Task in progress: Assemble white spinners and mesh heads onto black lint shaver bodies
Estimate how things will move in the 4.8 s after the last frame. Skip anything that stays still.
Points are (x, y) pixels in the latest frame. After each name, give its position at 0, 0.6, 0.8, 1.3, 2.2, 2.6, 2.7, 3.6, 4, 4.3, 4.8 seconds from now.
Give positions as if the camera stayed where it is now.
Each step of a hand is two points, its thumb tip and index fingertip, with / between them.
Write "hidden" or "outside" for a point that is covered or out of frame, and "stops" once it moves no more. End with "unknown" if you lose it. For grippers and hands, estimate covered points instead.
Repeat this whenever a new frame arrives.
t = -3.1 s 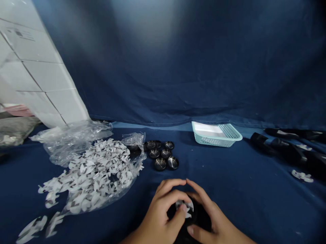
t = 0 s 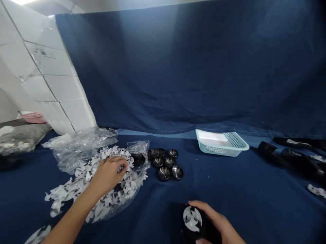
black lint shaver body: (191, 234) (190, 235) (190, 236) (189, 238) outside (210, 227) (218, 222) (214, 202) (201, 238) outside outside
white plastic spinner: (193, 218) (192, 218) (193, 217) (192, 219) (191, 221) (205, 197) (208, 192) (205, 204) (203, 211) (195, 221) hidden
round metal mesh head with black rim: (164, 174) (164, 174) (164, 174) (164, 174) (182, 203) (174, 193) (173, 193) (170, 197) (171, 192) (182, 217) (191, 223)
left hand: (127, 167)/(128, 168) (142, 170)/(143, 167) (146, 178)/(146, 180) (158, 182)/(165, 175) (179, 210)/(178, 203) (170, 195)/(168, 195) (170, 193)/(171, 189) (169, 185)/(174, 191) (169, 192)/(171, 178) (188, 237)/(185, 194) (193, 243)/(195, 212)
right hand: outside/(190, 205) (199, 243)/(190, 205) (198, 243)/(191, 204) (197, 243)/(188, 204) outside/(188, 200) (212, 215)/(200, 183) (214, 208)/(200, 182) (213, 205)/(204, 197) (205, 233)/(198, 190) outside/(191, 194) outside/(192, 194)

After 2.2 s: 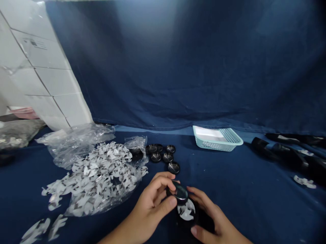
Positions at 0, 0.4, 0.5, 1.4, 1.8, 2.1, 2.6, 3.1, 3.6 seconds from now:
black lint shaver body: (185, 230) (204, 215) (212, 210) (209, 192) (196, 224) (187, 233) (187, 238) stops
white plastic spinner: (186, 209) (200, 188) (203, 183) (200, 194) (198, 200) (190, 209) hidden hidden hidden
round metal mesh head with black rim: (178, 192) (171, 185) (170, 184) (167, 189) (168, 184) (178, 205) (186, 210) (186, 208) (188, 207)
left hand: (175, 199)/(174, 193) (167, 187)/(165, 187) (167, 184)/(168, 182) (166, 177)/(171, 184) (166, 184)/(168, 171) (184, 224)/(181, 185) (188, 228)/(191, 201) (189, 228)/(189, 205) (185, 226)/(188, 212)
right hand: (193, 231)/(184, 191) (206, 203)/(196, 176) (208, 197)/(195, 175) (207, 194)/(199, 188) (199, 220)/(194, 182) (193, 233)/(187, 185) stops

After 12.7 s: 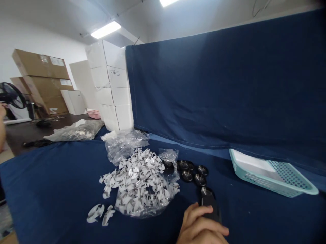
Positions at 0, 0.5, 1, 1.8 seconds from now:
black lint shaver body: (210, 209) (215, 211) (210, 204) (212, 217)
round metal mesh head with black rim: hidden outside (191, 192) (188, 199)
left hand: outside outside/(222, 231) (192, 192)/(191, 182) (206, 231)/(195, 184)

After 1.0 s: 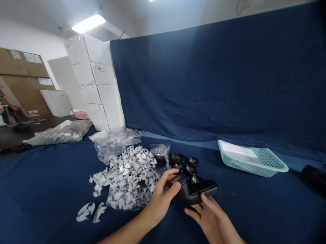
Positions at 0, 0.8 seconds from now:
black lint shaver body: (196, 190) (197, 201)
round metal mesh head with black rim: (179, 182) (176, 188)
left hand: (180, 181)/(180, 172) (190, 213)/(182, 173)
right hand: (203, 194)/(194, 183) (196, 212)/(202, 189)

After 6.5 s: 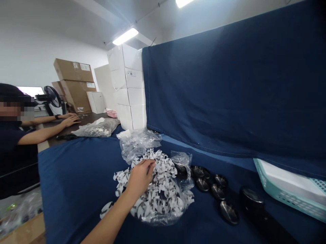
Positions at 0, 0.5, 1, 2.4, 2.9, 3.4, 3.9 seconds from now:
black lint shaver body: (265, 220) (265, 220) hidden outside outside outside outside
left hand: (154, 164)/(156, 164) (157, 167)/(156, 166) (159, 169)/(157, 161) (162, 167)/(156, 175) (166, 169)/(163, 162) (170, 172)/(166, 167) (170, 172)/(166, 169)

